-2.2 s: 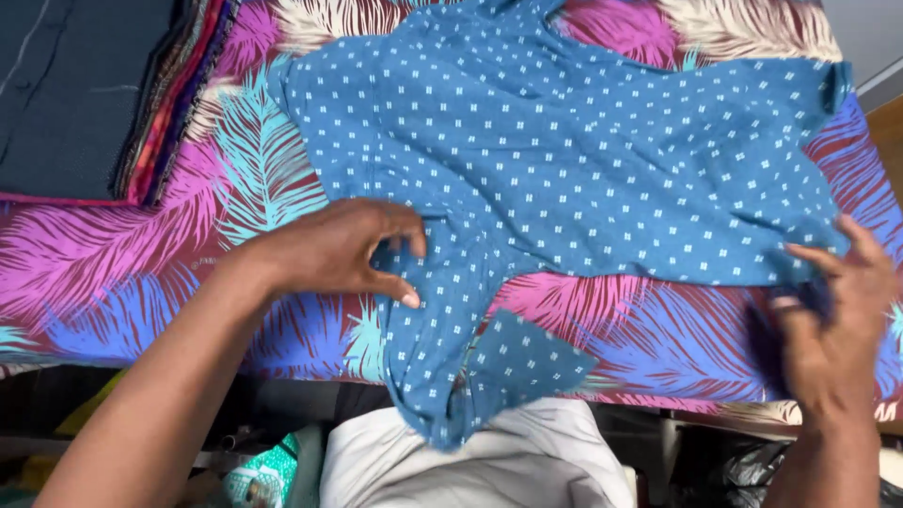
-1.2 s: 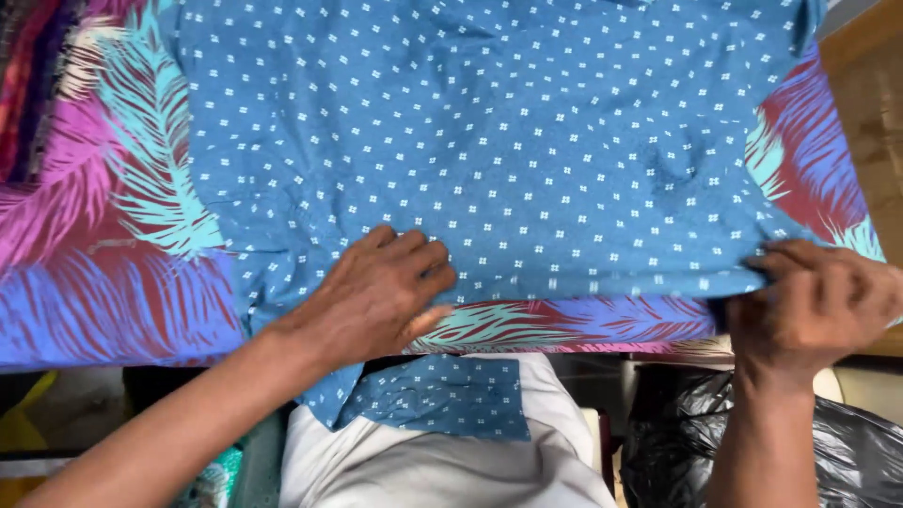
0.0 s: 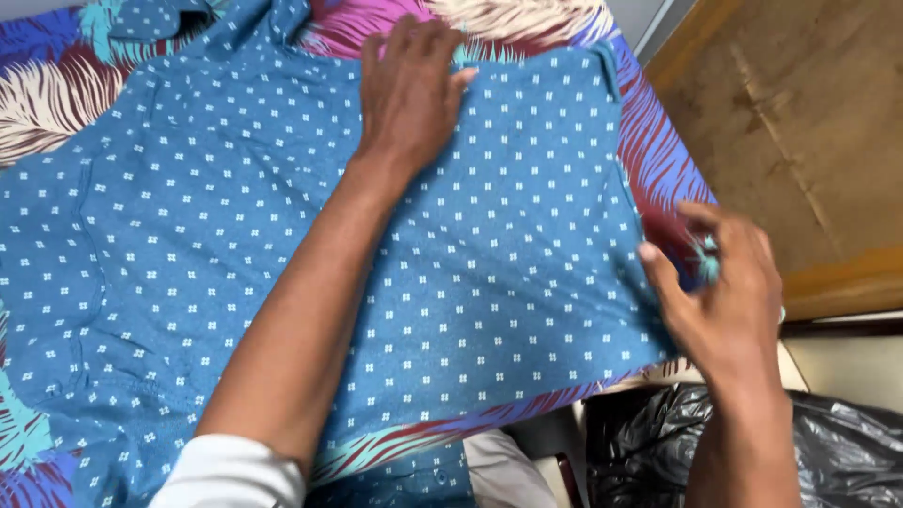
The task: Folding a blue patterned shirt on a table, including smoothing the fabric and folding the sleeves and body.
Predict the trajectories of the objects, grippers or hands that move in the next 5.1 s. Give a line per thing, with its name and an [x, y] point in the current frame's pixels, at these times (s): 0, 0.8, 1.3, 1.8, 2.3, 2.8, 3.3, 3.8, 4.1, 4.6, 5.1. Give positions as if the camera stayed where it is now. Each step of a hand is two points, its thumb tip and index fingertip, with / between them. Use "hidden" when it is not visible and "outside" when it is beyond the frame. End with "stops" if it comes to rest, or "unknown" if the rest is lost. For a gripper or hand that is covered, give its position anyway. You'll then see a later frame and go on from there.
blue patterned shirt: [303, 240] [294, 242] [292, 239] [288, 240] [281, 234] [292, 242] [295, 224] [312, 215] [300, 205] stops
left hand: [471, 84]/[460, 45] [381, 46]/[365, 36] [367, 73]/[364, 65] [341, 73]/[334, 58] [365, 72]/[359, 6] [412, 89]/[387, 47] [481, 110]/[525, 17] [464, 85]/[478, 42] [465, 53]/[460, 3] [440, 25]/outside [432, 3]/outside
right hand: [650, 248]/[679, 206] [560, 45]/[567, 20] [530, 6]/[488, 19] [531, 30]/[522, 2] [550, 51]/[533, 30] [570, 15]/[559, 16] [527, 46]/[516, 62] [517, 109]/[529, 66] [502, 83]/[513, 81] [515, 127]/[502, 50] [519, 103]/[533, 82]

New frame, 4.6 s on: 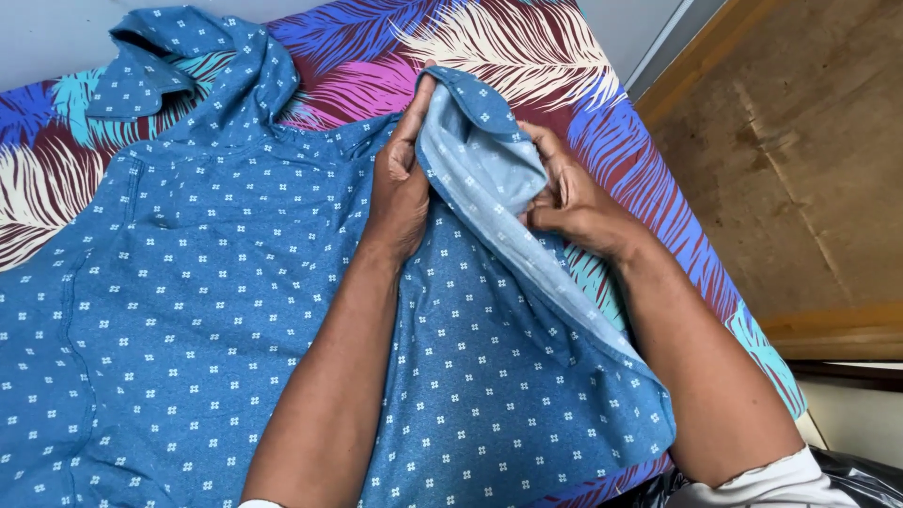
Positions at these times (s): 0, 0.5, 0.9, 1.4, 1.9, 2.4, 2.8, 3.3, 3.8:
blue patterned shirt: [296, 322] [294, 320] [288, 318] [289, 319] [295, 315] [286, 324] [292, 326] [290, 330] [350, 310]
left hand: [445, 133]/[429, 80] [437, 114]/[406, 54] [402, 100]/[371, 36] [453, 120]/[403, 45] [482, 148]/[441, 47] [473, 172]/[429, 52] [484, 168]/[439, 89] [460, 173]/[432, 109] [345, 145]/[335, 117]
right hand: [526, 219]/[509, 137] [528, 187]/[543, 167] [534, 176]/[547, 199] [549, 242]/[553, 190] [525, 184]/[528, 117] [550, 159]/[551, 146] [582, 211]/[583, 150] [545, 124]/[527, 80] [561, 95]/[536, 87]

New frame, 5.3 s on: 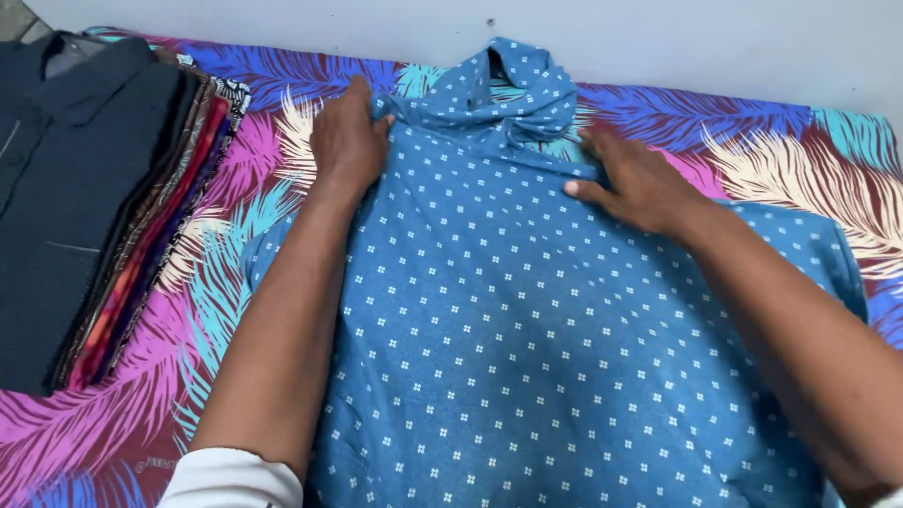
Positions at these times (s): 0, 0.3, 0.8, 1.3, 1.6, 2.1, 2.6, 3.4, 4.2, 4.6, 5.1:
blue patterned shirt: [536, 346] [514, 327] [489, 287] [512, 323] [502, 319] [506, 313] [503, 313] [528, 338] [524, 327] [519, 326] [519, 322]
left hand: [387, 120]/[365, 109] [372, 128]/[353, 132] [361, 124]/[339, 116] [348, 123]/[328, 112] [342, 110]/[326, 129] [351, 113]/[325, 99] [647, 395]/[661, 318] outside/[815, 467] outside/[823, 480] outside/[814, 477] outside/[813, 478]
right hand: [568, 186]/[581, 135] [500, 92]/[538, 49] [454, 20]/[462, 24] [712, 217]/[728, 172] [771, 191]/[780, 191] [808, 193]/[849, 168] [805, 338]/[831, 330] [872, 395]/[888, 341] [882, 441]/[897, 464] outside outside

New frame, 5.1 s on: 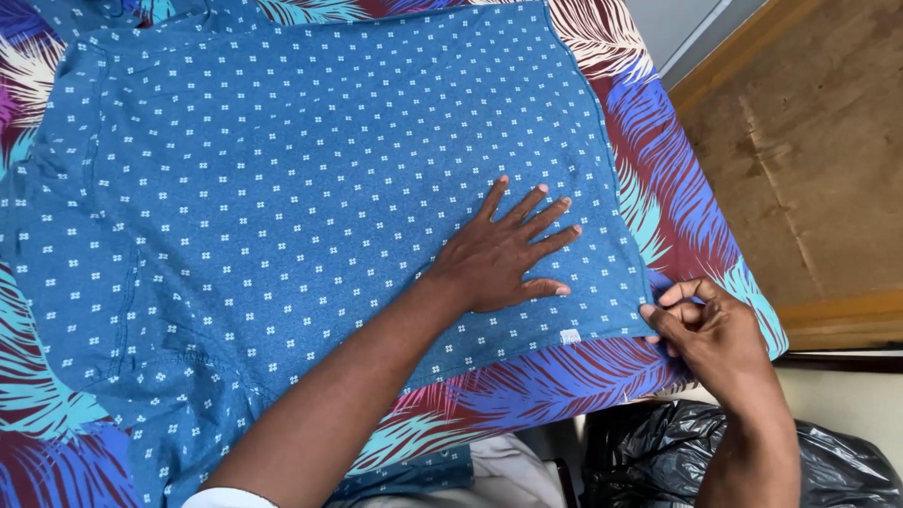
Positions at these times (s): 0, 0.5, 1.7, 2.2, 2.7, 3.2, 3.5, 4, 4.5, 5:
left hand: [564, 292]/[579, 229] [579, 361]/[615, 279] [588, 265]/[582, 206] [581, 291]/[581, 227] [577, 286]/[580, 227] [576, 286]/[580, 228] [575, 286]/[579, 227] [574, 286]/[579, 230] [574, 287]/[578, 230] [592, 298]/[585, 235]
right hand: [646, 307]/[663, 306] [630, 289]/[652, 265] [614, 208]/[623, 181] [652, 202]/[662, 198] [635, 291]/[643, 279] [642, 290]/[628, 281] [645, 301]/[641, 280] [663, 318]/[663, 305] [648, 283]/[641, 254] [637, 254]/[642, 225]

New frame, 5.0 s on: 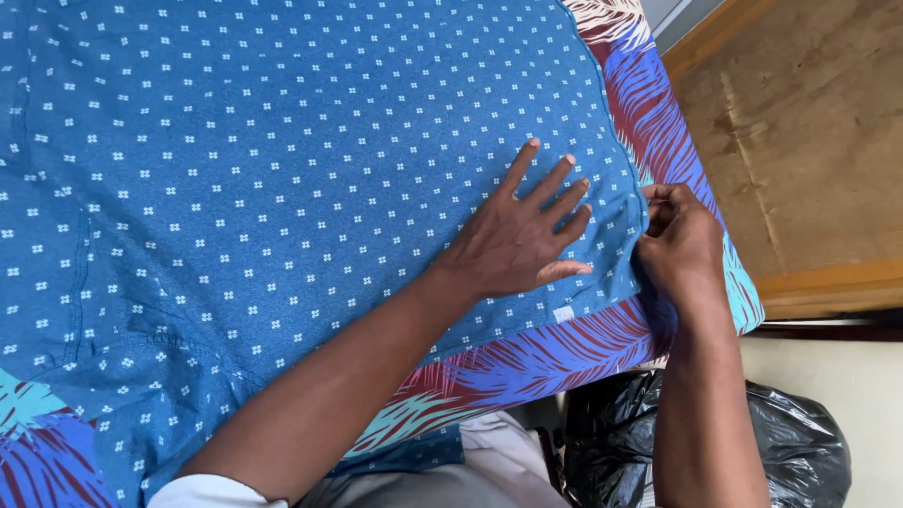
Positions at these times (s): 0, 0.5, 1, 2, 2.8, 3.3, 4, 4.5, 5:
blue patterned shirt: [296, 152] [306, 155] [331, 170] [324, 167] [324, 157] [330, 155] [335, 149] [332, 154] [340, 156]
left hand: [591, 276]/[585, 212] [572, 256]/[571, 218] [574, 274]/[591, 236] [605, 165]/[621, 162] [596, 145]/[624, 138] [586, 162]/[615, 164] [597, 161]/[619, 156] [601, 163]/[622, 154] [608, 174]/[612, 164]
right hand: [631, 232]/[636, 203] [620, 195]/[637, 171] [627, 176]/[654, 152] [630, 179]/[636, 171] [618, 122]/[621, 132] [620, 128]/[623, 135] [634, 156]/[637, 137] [633, 246]/[640, 228] [650, 271]/[642, 264]

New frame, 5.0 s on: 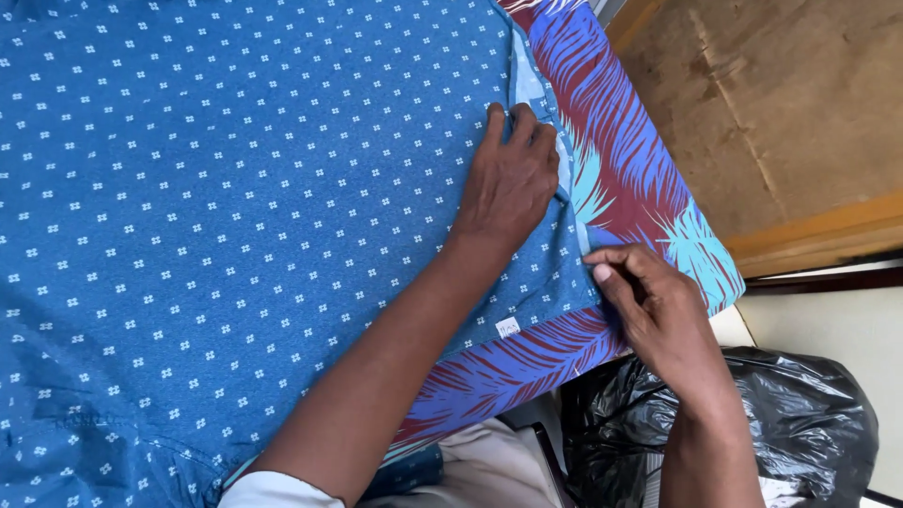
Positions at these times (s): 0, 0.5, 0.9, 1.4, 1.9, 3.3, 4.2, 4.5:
blue patterned shirt: [233, 198] [247, 201] [246, 202] [255, 199] [249, 200] [233, 243] [119, 279] [126, 285]
left hand: [544, 160]/[548, 148] [583, 208]/[568, 210] [552, 173]/[558, 190] [577, 199]/[568, 191] [576, 208]/[591, 179] outside outside outside
right hand: [596, 267]/[589, 258] [588, 287]/[583, 276] [603, 287]/[590, 274] [583, 314]/[592, 285] [593, 311]/[600, 306] [466, 253]/[478, 184] [264, 395]/[244, 312] [229, 448]/[190, 367]

